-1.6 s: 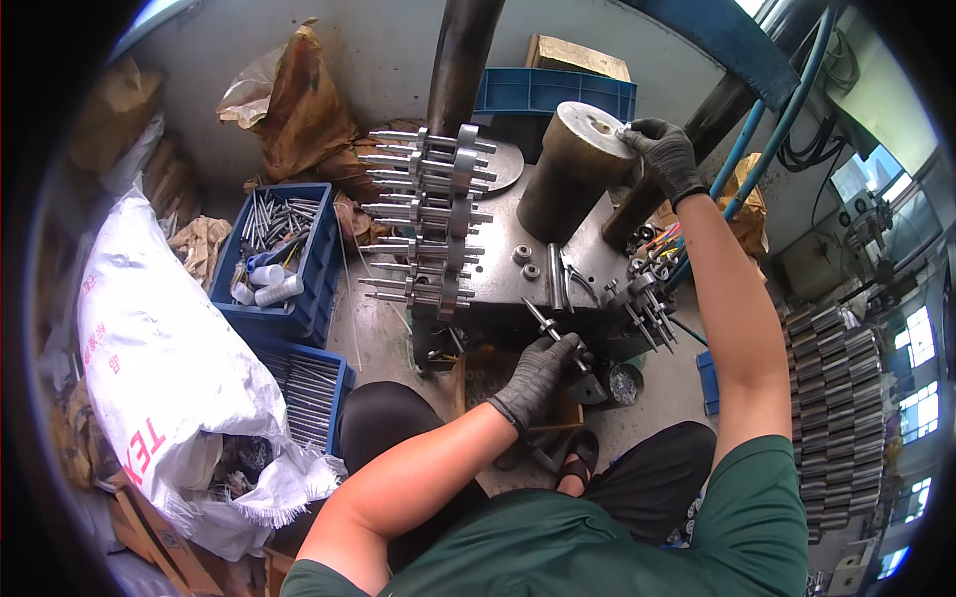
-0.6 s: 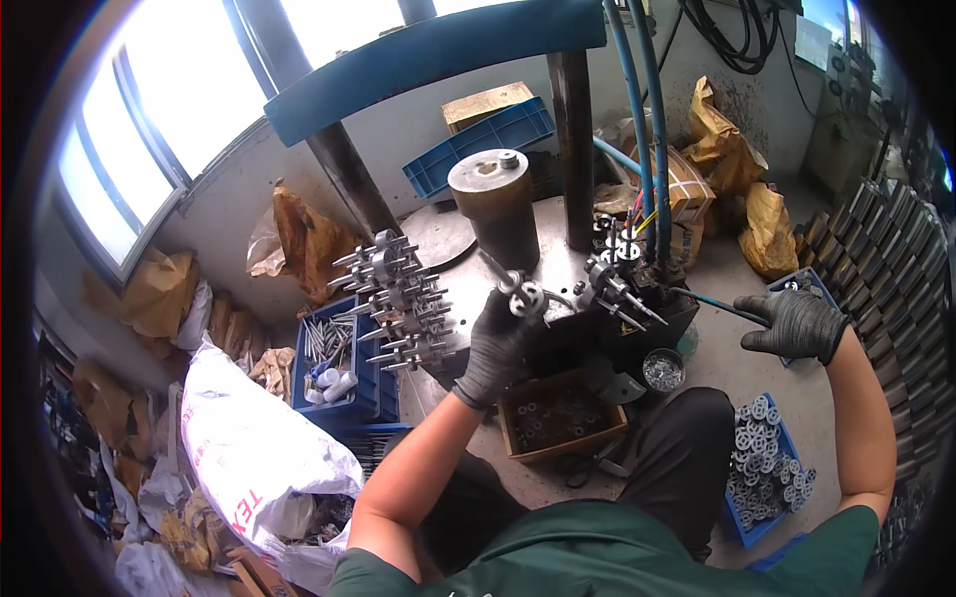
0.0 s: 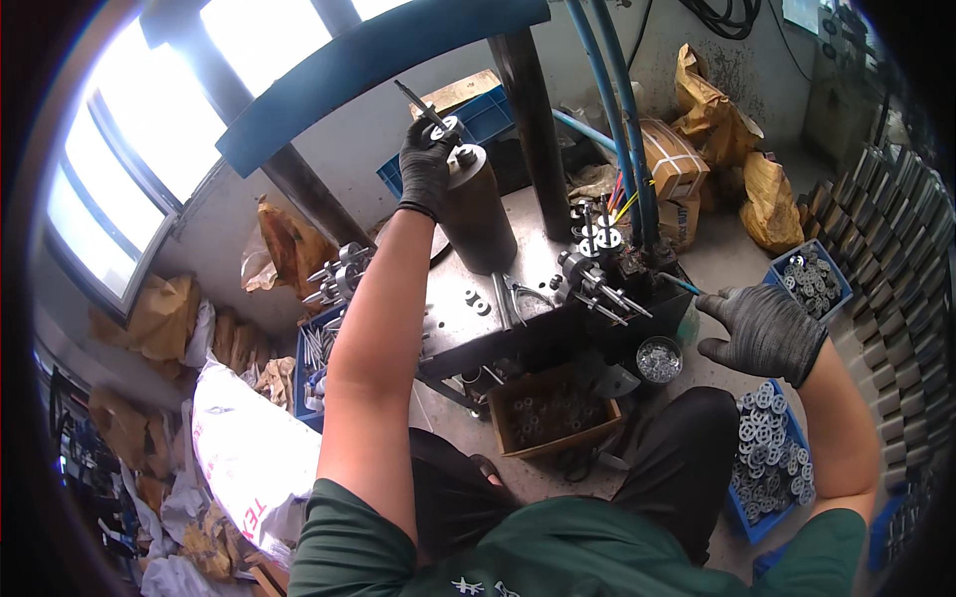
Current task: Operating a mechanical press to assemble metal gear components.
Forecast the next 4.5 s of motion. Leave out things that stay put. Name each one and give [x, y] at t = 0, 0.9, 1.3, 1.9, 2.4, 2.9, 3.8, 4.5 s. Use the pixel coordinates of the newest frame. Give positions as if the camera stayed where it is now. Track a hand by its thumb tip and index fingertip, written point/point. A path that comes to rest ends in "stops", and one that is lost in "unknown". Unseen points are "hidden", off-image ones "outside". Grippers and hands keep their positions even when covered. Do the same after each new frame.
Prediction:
steel shaft with gear: [438, 125] [451, 126] [453, 124] [460, 125] [453, 128] [455, 127] [457, 126] [462, 122]
blue press lever with ball knob: [696, 291] [709, 319] [713, 322] [717, 293] [713, 257] [713, 317] [708, 313] [710, 289]
left hand: [455, 135]/[436, 115] [475, 130]/[456, 112] [476, 132]/[459, 109] [474, 133]/[466, 123] [473, 131]/[466, 125] [470, 129]/[468, 129] [474, 129]/[468, 128] [474, 128]/[466, 120]
right hand: [707, 348]/[709, 305] [723, 404]/[724, 374] [723, 404]/[730, 390] [732, 308]/[732, 279] [723, 204]/[721, 170] [731, 383]/[730, 365] [737, 372]/[732, 358] [745, 283]/[741, 265]

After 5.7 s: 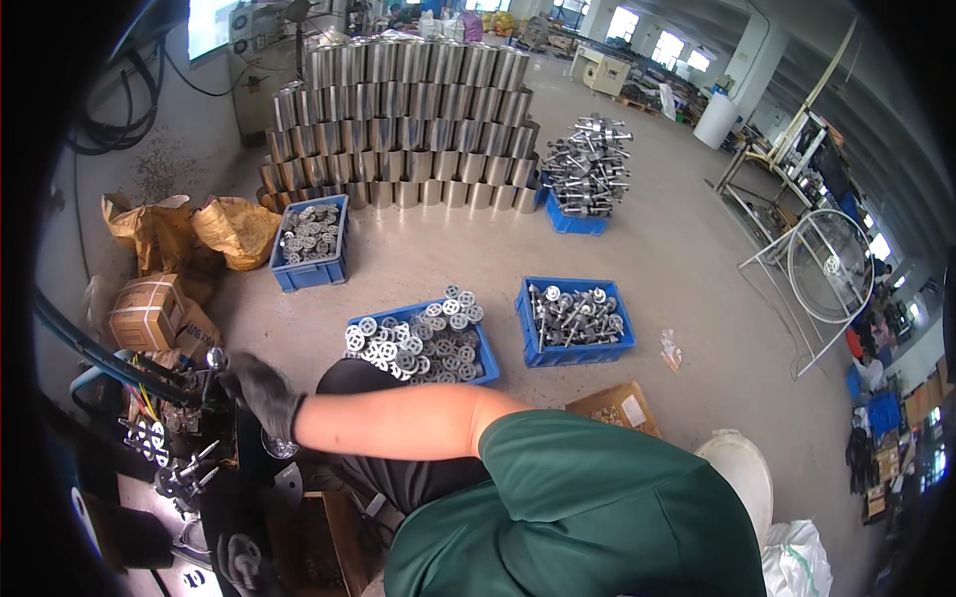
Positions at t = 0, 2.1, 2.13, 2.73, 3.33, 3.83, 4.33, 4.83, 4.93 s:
steel shaft with gear: [243, 564] [265, 527] [264, 526] [454, 339] [575, 334] [575, 317] [581, 312] hidden hidden
left hand: [254, 555]/[237, 545] [278, 512]/[258, 500] [272, 519]/[250, 506] [261, 534]/[255, 527] [275, 554]/[269, 545] [276, 563]/[272, 553] [287, 557]/[282, 546] [227, 568]/[215, 560] [209, 585]/[200, 579]
right hand: [225, 359]/[227, 380] [259, 491]/[273, 518] [255, 501]/[273, 525] [467, 309]/[449, 323] [619, 307]/[611, 305] [566, 304]/[560, 303] [568, 306]/[563, 309] [430, 300]/[421, 294] [366, 326]/[349, 320]

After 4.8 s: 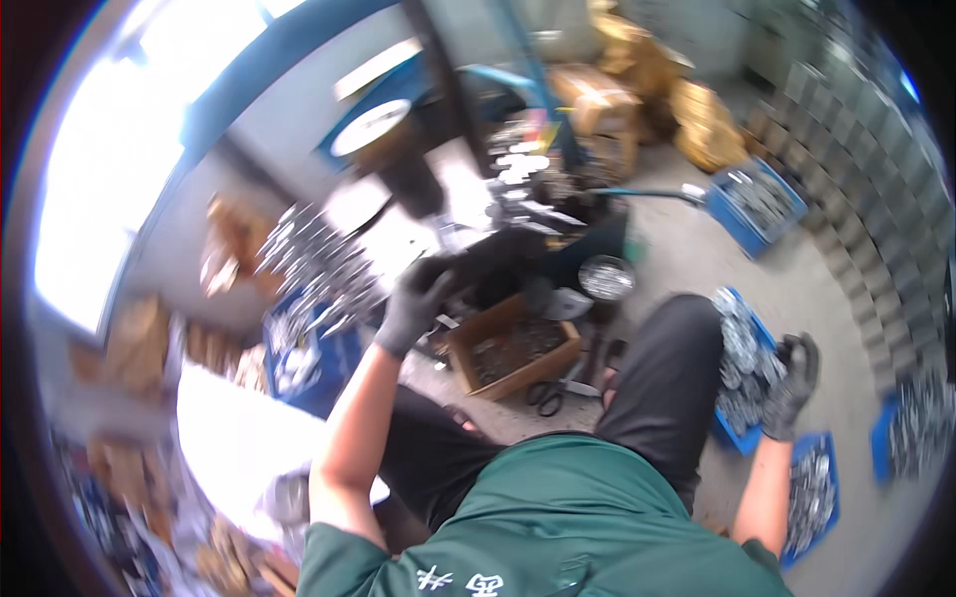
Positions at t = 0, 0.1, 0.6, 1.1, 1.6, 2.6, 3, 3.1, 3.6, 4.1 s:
steel shaft with gear: hidden hidden [291, 239] [284, 245] [400, 278] [417, 245] [429, 242] [429, 243] [419, 248] [397, 245]
small metal bushing: hidden hidden [414, 248] [414, 248] [405, 216] [387, 142] [396, 108] [395, 110] [381, 114] [381, 114]
left hand: [450, 276]/[449, 262] [418, 263]/[417, 253] [303, 282]/[301, 270] [272, 263]/[274, 249] [396, 273]/[387, 253] [413, 253]/[405, 239] [421, 249]/[417, 244] [423, 250]/[418, 246] [431, 264]/[416, 252] [415, 251]/[399, 231]
right hand: [795, 348]/[793, 335] [763, 307]/[758, 288] [536, 333]/[529, 321] [548, 338]/[541, 328] [510, 307]/[499, 296] [392, 146]/[391, 139] [394, 102]/[402, 94] [391, 107]/[401, 99] [400, 135]/[401, 121] [501, 333]/[511, 325]

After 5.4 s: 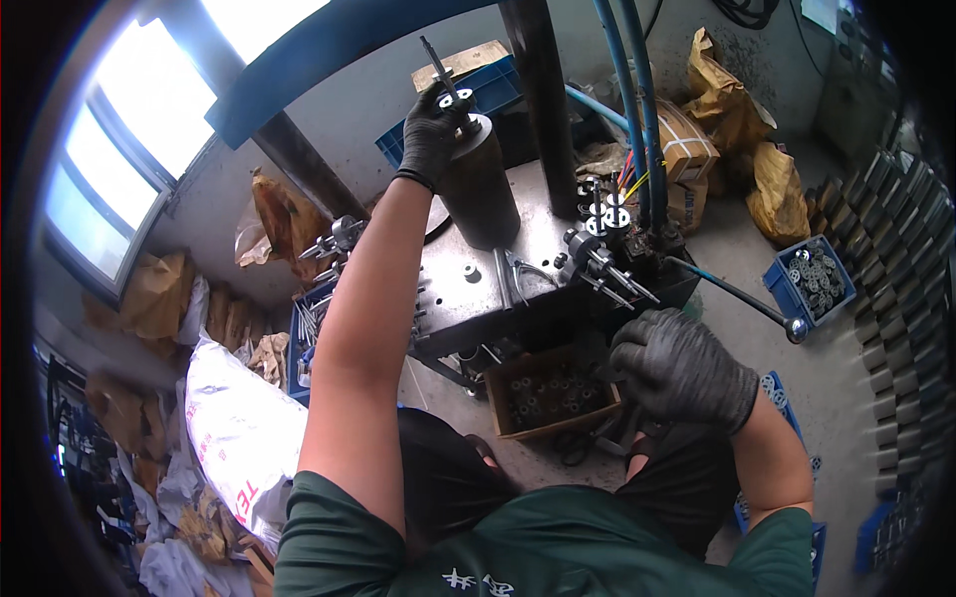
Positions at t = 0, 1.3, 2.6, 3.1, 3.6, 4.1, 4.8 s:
steel shaft with gear: [451, 96] [456, 92] [458, 93] [458, 95] [458, 94] [453, 95] [483, 208]
blue press lever with ball knob: [735, 291] [708, 302] [710, 297] [716, 308] [713, 295] [715, 211] [721, 240]
left hand: [469, 99]/[450, 79] [476, 109]/[468, 88] [477, 97]/[469, 93] [477, 97]/[470, 94] [478, 96]/[471, 95] [478, 101]/[465, 93] [519, 235]/[492, 197]
right hand: [636, 384]/[626, 362] [747, 368]/[742, 352] [746, 357]/[742, 342] [744, 378]/[740, 365] [749, 357]/[742, 335] [718, 110]/[719, 96] [733, 165]/[736, 155]

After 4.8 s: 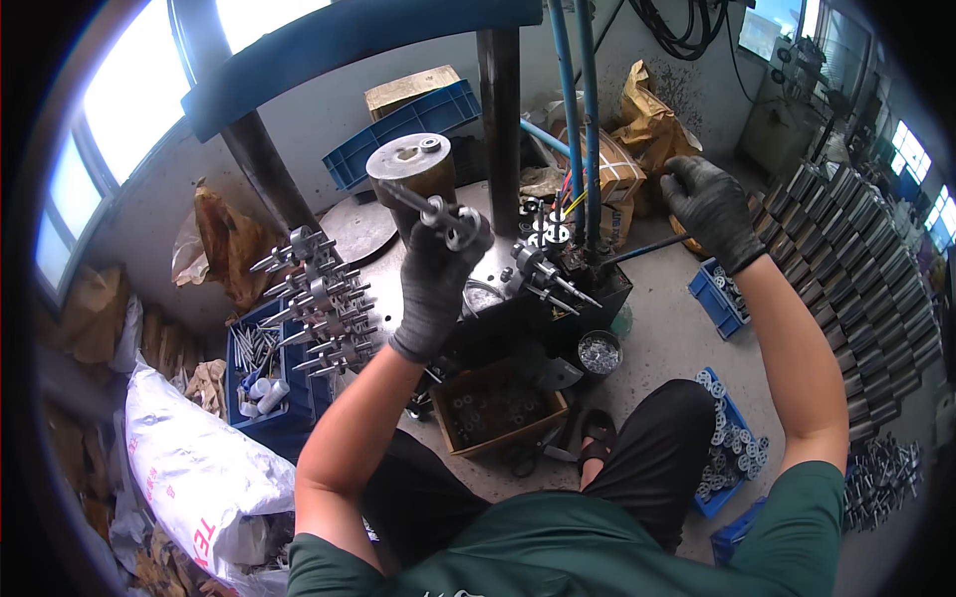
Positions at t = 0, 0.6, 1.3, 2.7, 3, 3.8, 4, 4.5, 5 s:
steel shaft with gear: [445, 219] [534, 401] [479, 372] [713, 526] [744, 561] [750, 586] [754, 586] hidden hidden
blue press lever with ball knob: [654, 246] [666, 286] stops
left hand: [479, 244]/[453, 209] [531, 405]/[541, 369] [476, 372]/[473, 345] [462, 385]/[469, 375] [460, 396]/[470, 385] [451, 402]/[459, 392] [466, 402]/[476, 394] [462, 375]/[465, 358] [298, 338]/[296, 318]
right hand: [668, 180]/[669, 172] [548, 343]/[518, 362] [514, 357]/[506, 362] [731, 525]/[725, 524] [760, 565]/[759, 557] [761, 588]/[753, 584] [754, 571]/[746, 571] [771, 422]/[769, 414] [569, 366]/[558, 355]

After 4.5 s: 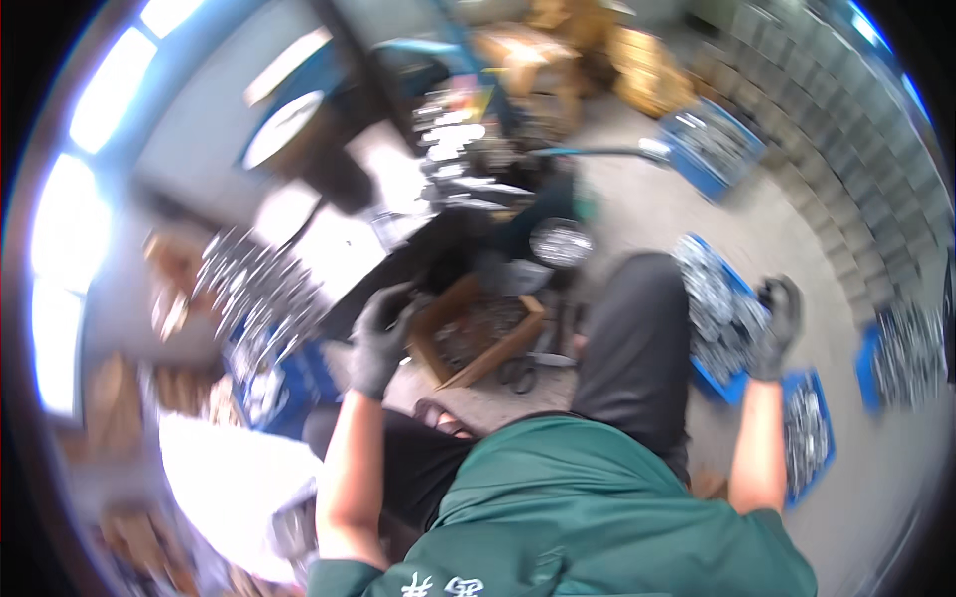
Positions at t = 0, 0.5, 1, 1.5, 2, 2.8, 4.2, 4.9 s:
steel shaft with gear: [262, 283] [262, 283] [270, 289] [481, 302] [498, 295] [433, 240] [271, 91] [293, 96]
blue press lever with ball knob: [595, 151] [595, 151] [595, 151] [595, 151] [595, 151] hidden [553, 150] [557, 148]
small metal bushing: [345, 239] [345, 239] [345, 239] [345, 239] [344, 226] [313, 94] [295, 107] hidden
left hand: [406, 310]/[404, 292] [247, 333]/[243, 316] [260, 297]/[246, 288] [452, 325]/[451, 310] [472, 334]/[477, 305] [412, 266]/[396, 239] [274, 85]/[256, 82] [281, 78]/[269, 64]
right hand: [773, 289]/[769, 280] [507, 268]/[493, 260] [513, 295]/[511, 288] [373, 253]/[366, 244] [348, 228]/[350, 219] [309, 95]/[318, 82] [581, 182]/[567, 136] [582, 173]/[569, 137]

